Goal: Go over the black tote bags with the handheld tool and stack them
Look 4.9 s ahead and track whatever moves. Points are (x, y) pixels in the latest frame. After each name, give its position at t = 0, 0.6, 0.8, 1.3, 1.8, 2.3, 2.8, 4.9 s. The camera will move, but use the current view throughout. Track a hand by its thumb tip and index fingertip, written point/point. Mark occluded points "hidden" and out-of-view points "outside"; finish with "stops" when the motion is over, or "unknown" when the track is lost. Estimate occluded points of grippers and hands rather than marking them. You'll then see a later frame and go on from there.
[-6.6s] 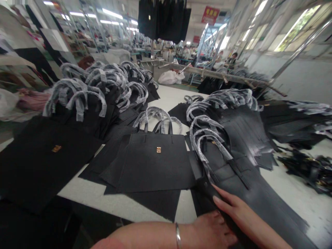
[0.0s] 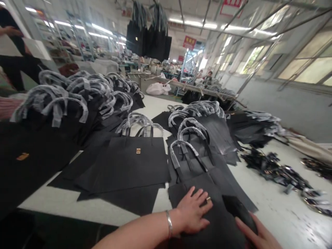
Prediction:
black handheld tool: hidden (240, 210) (234, 201) (232, 233) (218, 220) (212, 220) (252, 233) hidden
black tote bag with gold clasp: (207, 211) (208, 212) (208, 211) (215, 215) (215, 215) (218, 215) (214, 219) (144, 165)
left hand: (214, 225)/(215, 203) (212, 223)/(215, 204) (212, 222)/(215, 202) (196, 188)/(200, 185) (187, 187)/(195, 185) (183, 180)/(195, 175) (191, 181)/(192, 169) (137, 133)/(138, 126)

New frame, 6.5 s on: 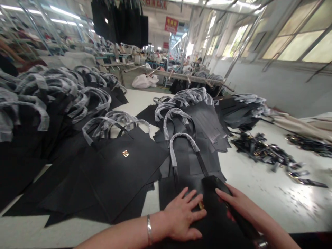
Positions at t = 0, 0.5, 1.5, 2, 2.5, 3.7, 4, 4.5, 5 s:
black handheld tool: (232, 205) (227, 194) (239, 191) (240, 190) (206, 200) (190, 180) (196, 193) (223, 200) (228, 208)
black tote bag with gold clasp: (202, 216) (199, 207) (203, 209) (202, 212) (203, 219) (193, 203) (193, 213) (187, 219) (203, 232)
left hand: (204, 239)/(209, 212) (202, 236)/(207, 210) (203, 235)/(208, 211) (203, 236)/(208, 211) (210, 231)/(208, 225) (193, 233)/(195, 216) (169, 189)/(167, 179) (171, 175)/(173, 171) (209, 193)/(209, 186)
right hand: (214, 186)/(214, 187) (212, 174)/(214, 178) (224, 174)/(228, 178) (227, 174)/(230, 177) (193, 192)/(196, 185) (176, 170)/(181, 167) (189, 194)/(195, 184) (207, 188)/(212, 174) unknown

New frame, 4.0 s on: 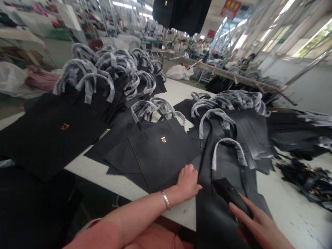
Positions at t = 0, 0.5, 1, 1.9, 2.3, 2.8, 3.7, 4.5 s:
black handheld tool: (234, 204) (277, 228) (279, 238) outside (287, 236) (231, 232) (270, 242) (262, 227)
black tote bag with gold clasp: (228, 221) (234, 226) (241, 244) (235, 238) (237, 239) (236, 240) (234, 238) (232, 222)
left hand: (201, 188)/(199, 178) (230, 180)/(226, 175) (256, 212)/(253, 205) (225, 224)/(227, 207) (222, 213)/(225, 201) (197, 207)/(198, 198) (206, 201)/(199, 185) (204, 196)/(200, 186)
right hand: (230, 203)/(230, 194) (261, 208)/(261, 194) unknown

